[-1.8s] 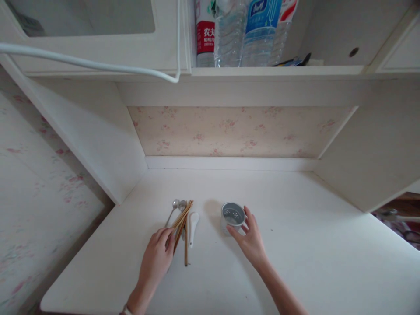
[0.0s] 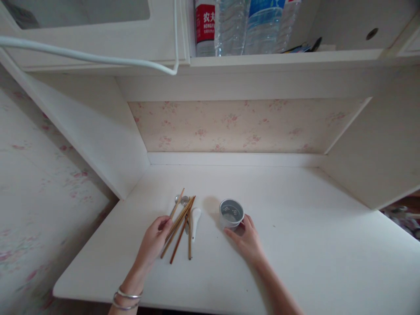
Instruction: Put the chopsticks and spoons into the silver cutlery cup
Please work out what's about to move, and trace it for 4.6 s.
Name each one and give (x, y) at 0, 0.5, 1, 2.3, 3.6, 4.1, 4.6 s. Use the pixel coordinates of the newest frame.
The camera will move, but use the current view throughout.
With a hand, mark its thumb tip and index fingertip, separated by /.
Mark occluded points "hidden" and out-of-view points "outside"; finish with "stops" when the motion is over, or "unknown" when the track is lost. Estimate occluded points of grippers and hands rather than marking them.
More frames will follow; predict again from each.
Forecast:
silver cutlery cup: (231, 215) (222, 221) stops
wooden chopstick: (173, 213) (175, 198) (216, 199) (223, 202) stops
wooden chopstick: hidden hidden hidden (174, 233) hidden (176, 229) (227, 193)
left hand: (173, 220)/(172, 221) (177, 198)/(176, 194) (219, 198)/(220, 197) (215, 229)/(211, 210) (226, 240)/(219, 217) (219, 236)/(203, 221) (229, 240)/(221, 218)
right hand: (227, 229)/(233, 216) (218, 236)/(224, 221) stops

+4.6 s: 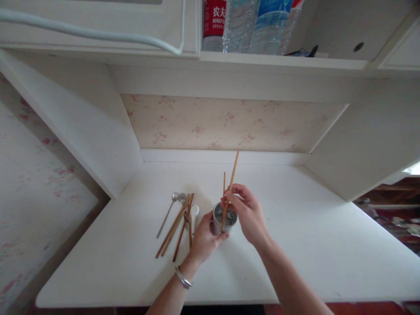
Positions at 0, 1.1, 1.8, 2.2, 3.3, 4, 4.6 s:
wooden chopstick: (230, 188) (226, 200) stops
wooden chopstick: (176, 226) (176, 226) (176, 226) (184, 215) (189, 205) (213, 177) (222, 197)
left hand: (229, 234)/(221, 213) (228, 236)/(219, 215) (222, 237)/(220, 215) (181, 218)/(182, 218) (191, 199)/(190, 199) (216, 177)/(212, 177) (224, 198)/(223, 199)
right hand: (228, 192)/(228, 191) (225, 201)/(223, 203) (218, 232)/(225, 212) stops

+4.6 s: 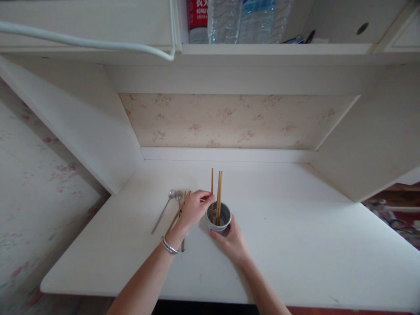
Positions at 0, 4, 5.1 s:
wooden chopstick: hidden (241, 179) (219, 199)
right hand: (212, 232)/(221, 208) (235, 183)/(238, 182) (219, 219)/(224, 201)

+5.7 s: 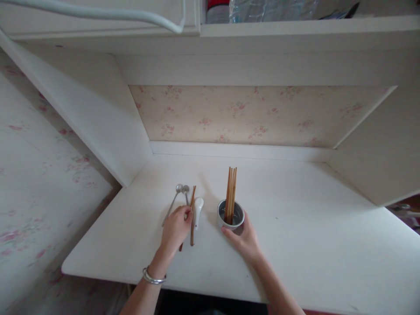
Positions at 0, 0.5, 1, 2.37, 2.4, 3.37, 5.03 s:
wooden chopstick: (188, 218) (187, 218) (191, 187) (224, 189) (225, 189) (227, 195) (230, 193)
left hand: (192, 213)/(194, 214) (187, 213)/(188, 218) (194, 182)/(198, 180) (227, 191)/(226, 190) (227, 192)/(226, 191) (223, 200)/(220, 196) (239, 230)/(228, 209)

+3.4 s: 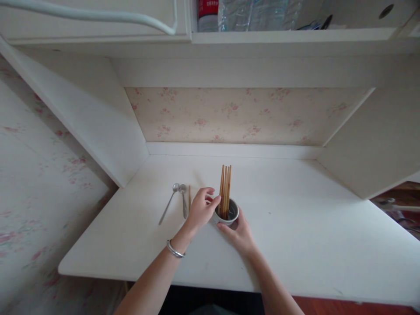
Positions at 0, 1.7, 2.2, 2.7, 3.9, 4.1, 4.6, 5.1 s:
wooden chopstick: (190, 206) (189, 217) (180, 207) (231, 176) (235, 193) stops
left hand: (218, 196)/(215, 192) (234, 224)/(223, 205) (234, 224)/(224, 205) (234, 225)/(224, 202) (234, 226)/(225, 203) (233, 225)/(225, 204) (217, 227)/(217, 210) (182, 199)/(179, 204)

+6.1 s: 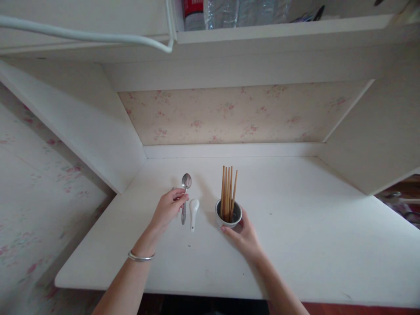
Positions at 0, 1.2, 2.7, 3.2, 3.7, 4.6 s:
silver cutlery cup: (228, 215) (230, 216) (227, 215) (227, 214) (218, 220) (226, 217)
metal spoon with oval bowl: (185, 197) (220, 203) (223, 200) stops
long thin metal spoon: (164, 206) (164, 206) (165, 209) (177, 207) (201, 204) (230, 202)
left hand: (189, 195)/(188, 193) (222, 205)/(219, 201) (231, 227)/(223, 206) stops
right hand: (224, 228)/(232, 204) (223, 228)/(232, 204) (165, 203)/(172, 199) unknown

